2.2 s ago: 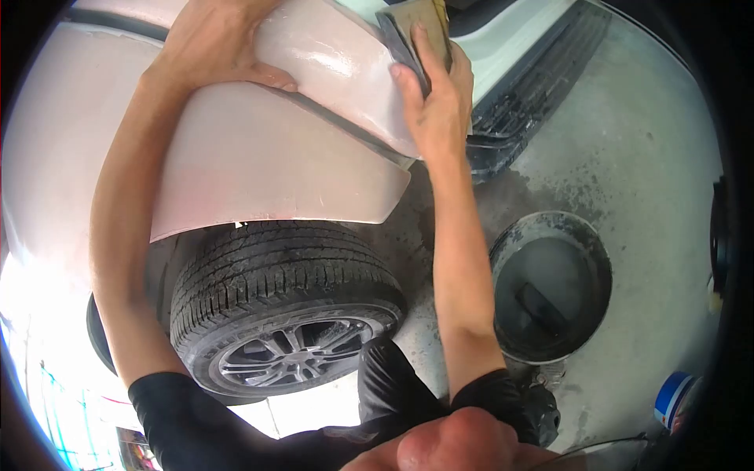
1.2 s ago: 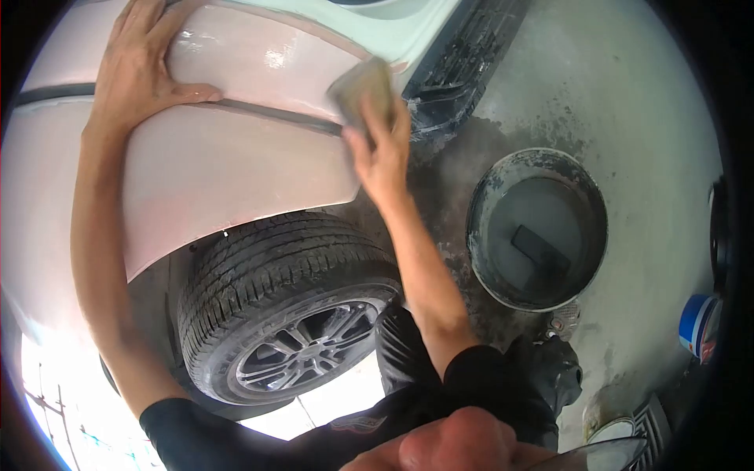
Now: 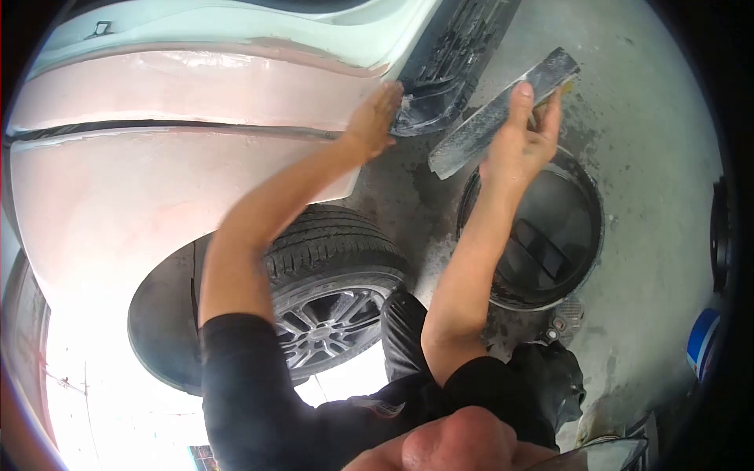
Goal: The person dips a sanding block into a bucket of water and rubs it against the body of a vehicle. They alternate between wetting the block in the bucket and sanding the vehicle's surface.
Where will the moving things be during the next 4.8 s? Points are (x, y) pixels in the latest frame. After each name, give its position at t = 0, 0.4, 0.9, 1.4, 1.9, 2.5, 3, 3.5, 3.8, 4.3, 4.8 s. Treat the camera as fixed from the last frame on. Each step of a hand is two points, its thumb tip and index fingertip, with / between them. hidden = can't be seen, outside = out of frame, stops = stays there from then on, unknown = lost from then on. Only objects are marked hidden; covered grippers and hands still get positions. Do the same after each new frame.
sanding block wrapped in sandpaper: (503, 114) (579, 147) (555, 153) (423, 137) (388, 137) (299, 62) (308, 116) (295, 81) (307, 114) (292, 64) (297, 81)
left hand: (397, 135)/(405, 93) (527, 252)/(529, 243) (494, 208)/(494, 198) (345, 130)/(364, 77) (320, 141)/(344, 84) (232, 124)/(222, 39) (226, 123)/(213, 50) (231, 125)/(219, 46) stops
right hand: (524, 83)/(548, 79) (614, 116)/(620, 113) (580, 117)/(597, 109) (420, 113)/(447, 88) (374, 118)/(397, 91) (300, 103)/(276, 64) (306, 133)/(287, 100) (297, 120)/(274, 85) (305, 132)/(285, 100) (292, 106)/(271, 66) (295, 114)/(277, 76)

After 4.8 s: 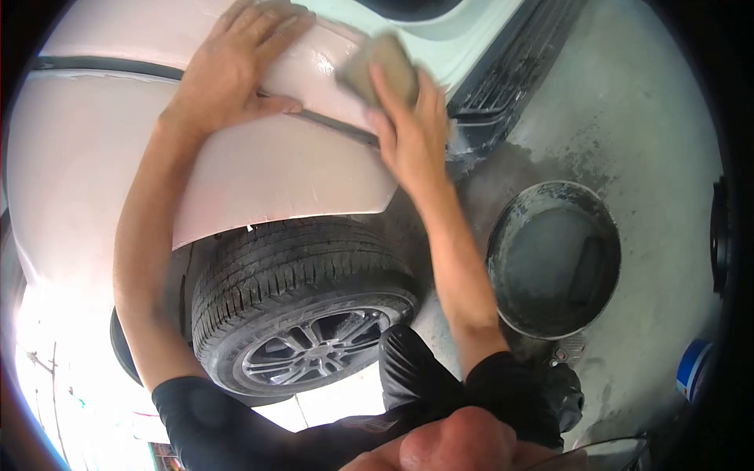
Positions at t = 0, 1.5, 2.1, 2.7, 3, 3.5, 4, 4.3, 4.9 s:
sanding block wrapped in sandpaper: (386, 78) (367, 119) (408, 69) (404, 125) (414, 123) (437, 129) (444, 123) (452, 112) (449, 114)
left hand: (296, 102)/(320, 12) (292, 102)/(308, 14) (294, 98)/(312, 10) (292, 95)/(320, 13) (291, 97)/(317, 15) (291, 96)/(318, 17) (281, 95)/(320, 18) stops
right hand: (370, 112)/(371, 65) (355, 133)/(351, 92) (379, 101)/(393, 54) (380, 147)/(405, 107) (389, 142)/(417, 105) (426, 116)/(453, 92) (429, 110)/(455, 89) (434, 101)/(458, 80) (433, 100)/(459, 82)

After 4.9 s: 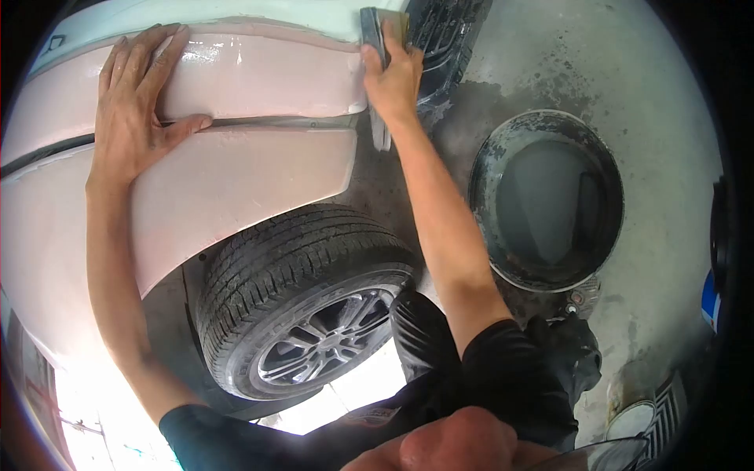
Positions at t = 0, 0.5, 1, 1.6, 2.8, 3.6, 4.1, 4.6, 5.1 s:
sanding block wrapped in sandpaper: (383, 68) (413, 60) (499, 79) (561, 103) (250, 40) (239, 56) (297, 107) (278, 97) (217, 92)
left hand: (188, 114)/(187, 30) (217, 116)/(202, 25) (381, 116)/(392, 69) (524, 234)/(521, 221) (156, 118)/(119, 37) (153, 121)/(110, 46) (149, 119)/(108, 44) (150, 115)/(110, 44) (154, 118)/(119, 40)
right hand: (359, 59)/(384, 31) (402, 39)/(432, 18) (542, 31)/(524, 26) (591, 44)/(578, 31) (251, 91)/(220, 50) (236, 103)/(209, 69) (285, 138)/(268, 106) (270, 132)/(248, 102) (235, 131)/(196, 109)

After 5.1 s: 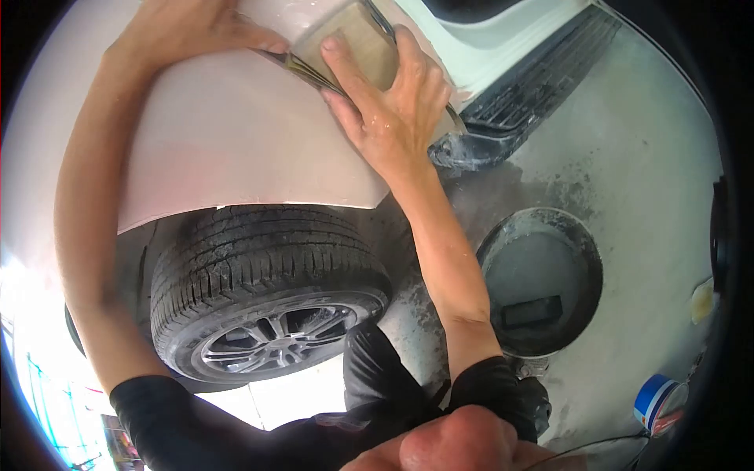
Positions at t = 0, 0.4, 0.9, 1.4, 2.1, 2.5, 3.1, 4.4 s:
sanding block wrapped in sandpaper: (357, 59) (359, 60) (396, 91) (424, 121) (436, 80) (447, 84) (421, 100) (410, 69)
right hand: (339, 104)/(335, 61) (337, 106)/(330, 55) (362, 120)/(371, 79) (392, 136)/(414, 101) (397, 103)/(416, 64) (413, 106)/(433, 69) (388, 126)/(405, 94) (382, 104)/(400, 63)

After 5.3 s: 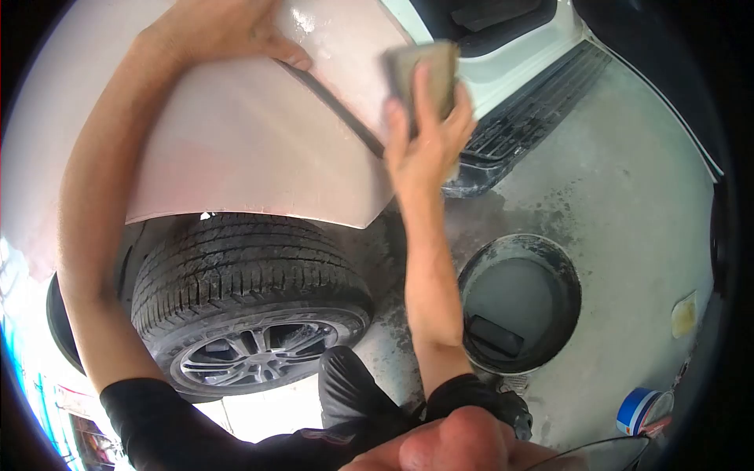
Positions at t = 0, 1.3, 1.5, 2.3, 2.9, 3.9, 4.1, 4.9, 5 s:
sanding block wrapped in sandpaper: (425, 92) (441, 158) (416, 97) (385, 101) (420, 155) (428, 157) (404, 121) (402, 116) (419, 159)
right hand: (383, 112)/(404, 70) (408, 157)/(440, 131) (390, 132)/(413, 97) (369, 133)/(384, 96) (383, 164)/(404, 136) (391, 164)/(415, 144) (370, 151)/(389, 115) (373, 149)/(390, 117) (383, 166)/(407, 142)

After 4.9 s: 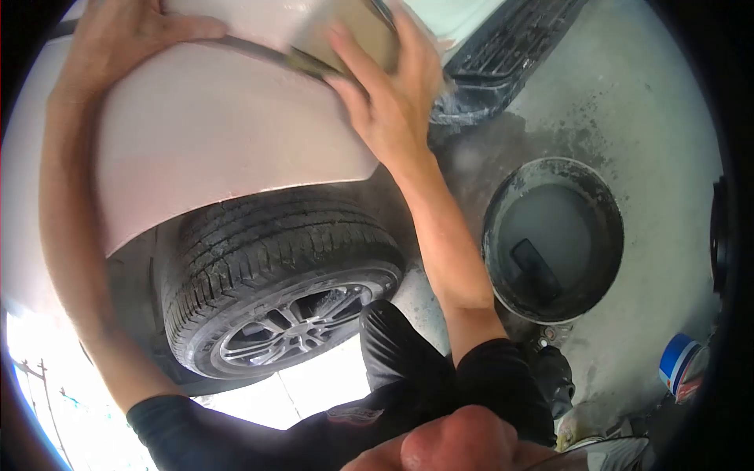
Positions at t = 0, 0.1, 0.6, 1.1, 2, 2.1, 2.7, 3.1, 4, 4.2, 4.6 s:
sanding block wrapped in sandpaper: (359, 45) (401, 89) (395, 80) (364, 4) (468, 127) (501, 131) (623, 178) (634, 203) (413, 92) (399, 67) (388, 69)
left hand: (209, 27)/outside (202, 20)/outside (205, 23)/outside (205, 23)/outside (294, 54)/outside (341, 78)/outside (504, 240)/(505, 221) (521, 269)/(516, 261) (250, 47)/outside (249, 42)/outside (242, 33)/outside
right hand: (341, 92)/(340, 49) (363, 107)/(377, 73) (357, 97)/(367, 55) (337, 47)/outside (446, 116)/(489, 90) (494, 106)/(537, 95) (662, 150)/(661, 152) (668, 170)/(666, 168) (384, 113)/(410, 72) (371, 99)/(390, 51) (366, 105)/(383, 65)

